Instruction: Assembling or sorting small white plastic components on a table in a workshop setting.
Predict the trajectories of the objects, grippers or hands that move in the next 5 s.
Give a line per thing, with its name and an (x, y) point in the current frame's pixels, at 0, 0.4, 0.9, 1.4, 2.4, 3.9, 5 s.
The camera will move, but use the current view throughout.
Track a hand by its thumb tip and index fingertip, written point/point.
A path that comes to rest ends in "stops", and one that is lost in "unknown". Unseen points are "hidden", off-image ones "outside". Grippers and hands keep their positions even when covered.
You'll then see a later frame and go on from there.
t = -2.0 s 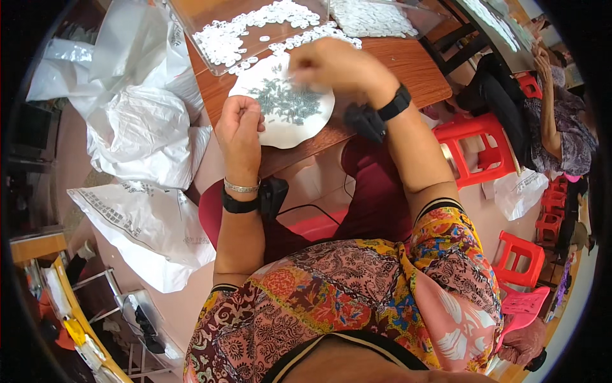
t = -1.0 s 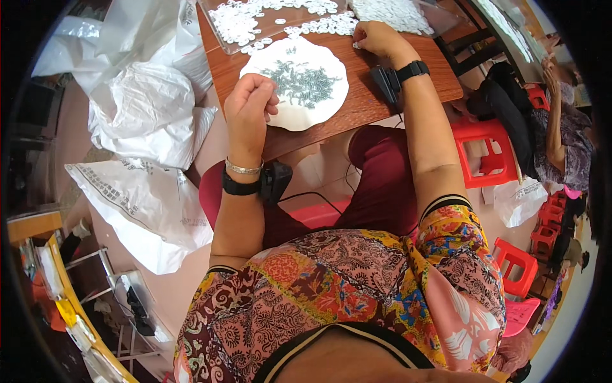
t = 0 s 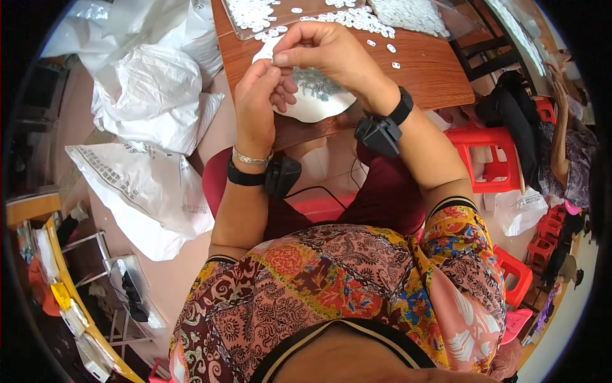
small white plastic base piece: (274, 61) (272, 65) (252, 67) (258, 67) (278, 68) hidden (263, 67)
left hand: (274, 68)/(288, 74) (273, 69)/(283, 80) (251, 70)/(259, 78) (260, 71)/(266, 81) (278, 72)/(286, 80) (282, 74)/(289, 78) (259, 71)/(270, 80)
right hand: (281, 56)/(277, 54) (281, 64)/(279, 64) (300, 73)/(295, 66) (305, 60)/(311, 58) (294, 63)/(298, 69) (292, 57)/(289, 53) (390, 18)/(390, 14)

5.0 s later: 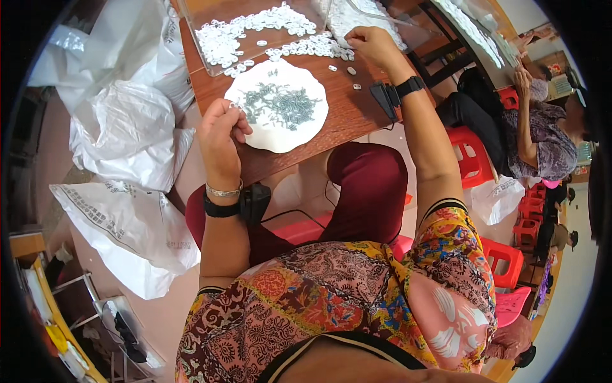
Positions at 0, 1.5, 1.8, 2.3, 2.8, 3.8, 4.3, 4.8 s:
small white plastic base piece: (232, 105) (255, 107) (261, 104) (262, 106) (254, 104) (257, 107) stops
white oval plastic cap: hidden (299, 56) (294, 71) (272, 94) (266, 103) (272, 96) (266, 97) (267, 95)
left hand: (230, 109)/(240, 117) (253, 111)/(262, 115) (261, 109)/(267, 114) (260, 110)/(268, 115) (251, 107)/(263, 111) (258, 112)/(264, 118) stops
right hand: (346, 40)/(346, 37) (303, 52)/(293, 47) (297, 68)/(287, 66) (279, 94)/(267, 87) (275, 108)/(263, 99) (276, 98)/(263, 93) stops

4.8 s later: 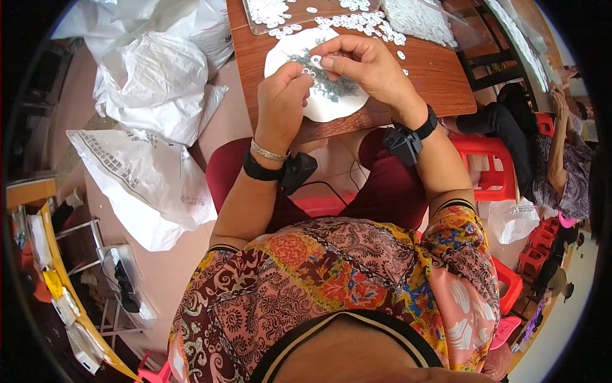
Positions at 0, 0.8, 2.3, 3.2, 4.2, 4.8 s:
white oval plastic cap: (317, 60) (311, 69) (315, 77) (310, 80) hidden hidden
left hand: (307, 78)/(309, 87) (308, 79)/(312, 89) (303, 74)/(315, 86) (297, 73)/(311, 88) (268, 56)/(283, 62) (284, 46)/(292, 51)
right hand: (324, 62)/(313, 56) (319, 75)/(308, 63) (314, 88)/(308, 67) (310, 85)/(308, 76) unknown

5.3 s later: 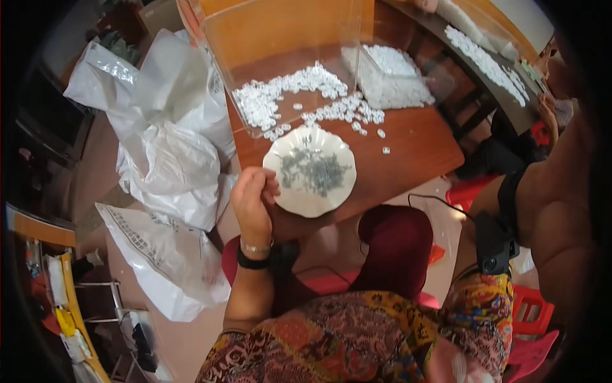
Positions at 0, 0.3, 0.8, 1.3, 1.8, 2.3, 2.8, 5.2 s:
left hand: (259, 171)/(273, 177) (262, 172)/(276, 173) (235, 179)/(249, 179) (246, 179)/(261, 181) (251, 179)/(264, 182) (252, 178)/(267, 182) (291, 189)/(305, 195) unknown
right hand: (443, 96)/(432, 9) (439, 130)/(424, 29) (323, 143)/(323, 140) (322, 173)/(324, 171) (288, 126)/(289, 122) (293, 123)/(292, 120) (296, 183)/(295, 181) (313, 194)/(314, 194)

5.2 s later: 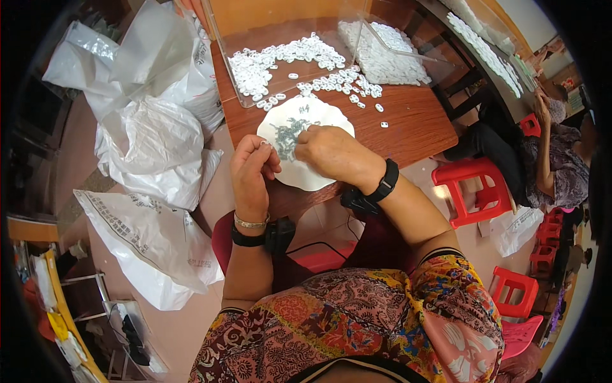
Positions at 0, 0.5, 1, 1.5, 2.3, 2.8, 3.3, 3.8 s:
small white plastic base piece: hidden (267, 147) (280, 146) (291, 151) (306, 152) (307, 153) (295, 151) (286, 148)
right hand: (307, 158)/(308, 158) (307, 158)/(306, 155) (306, 140)/(302, 138) (298, 138)/(301, 145) (305, 143)/(315, 151) (307, 147)/(317, 152) (332, 109)/(334, 113) (354, 101)/(359, 99)

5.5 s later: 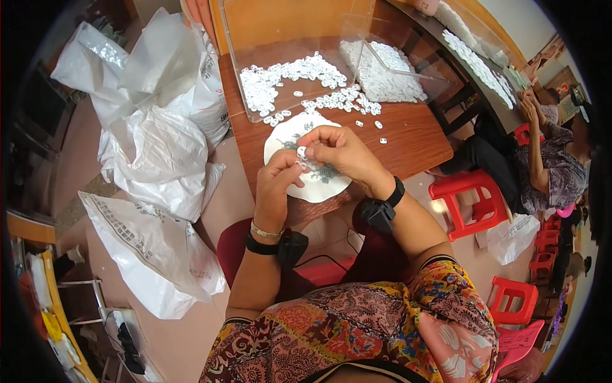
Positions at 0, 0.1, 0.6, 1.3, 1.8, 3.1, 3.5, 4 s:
white oval plastic cap: (302, 152) (300, 157) (311, 141) (309, 152) (304, 162) (307, 154) stops
left hand: (292, 164)/(299, 165) (298, 167)/(303, 169) (297, 163)/(302, 166) (302, 164)/(302, 171) (291, 161)/(300, 165) (301, 167)/(303, 176) stops
right hand: (307, 153)/(300, 149) (306, 157)/(298, 152) (317, 141)/(310, 136) (315, 154)/(308, 147) (312, 167)/(302, 158) (313, 154)/(308, 150) stops

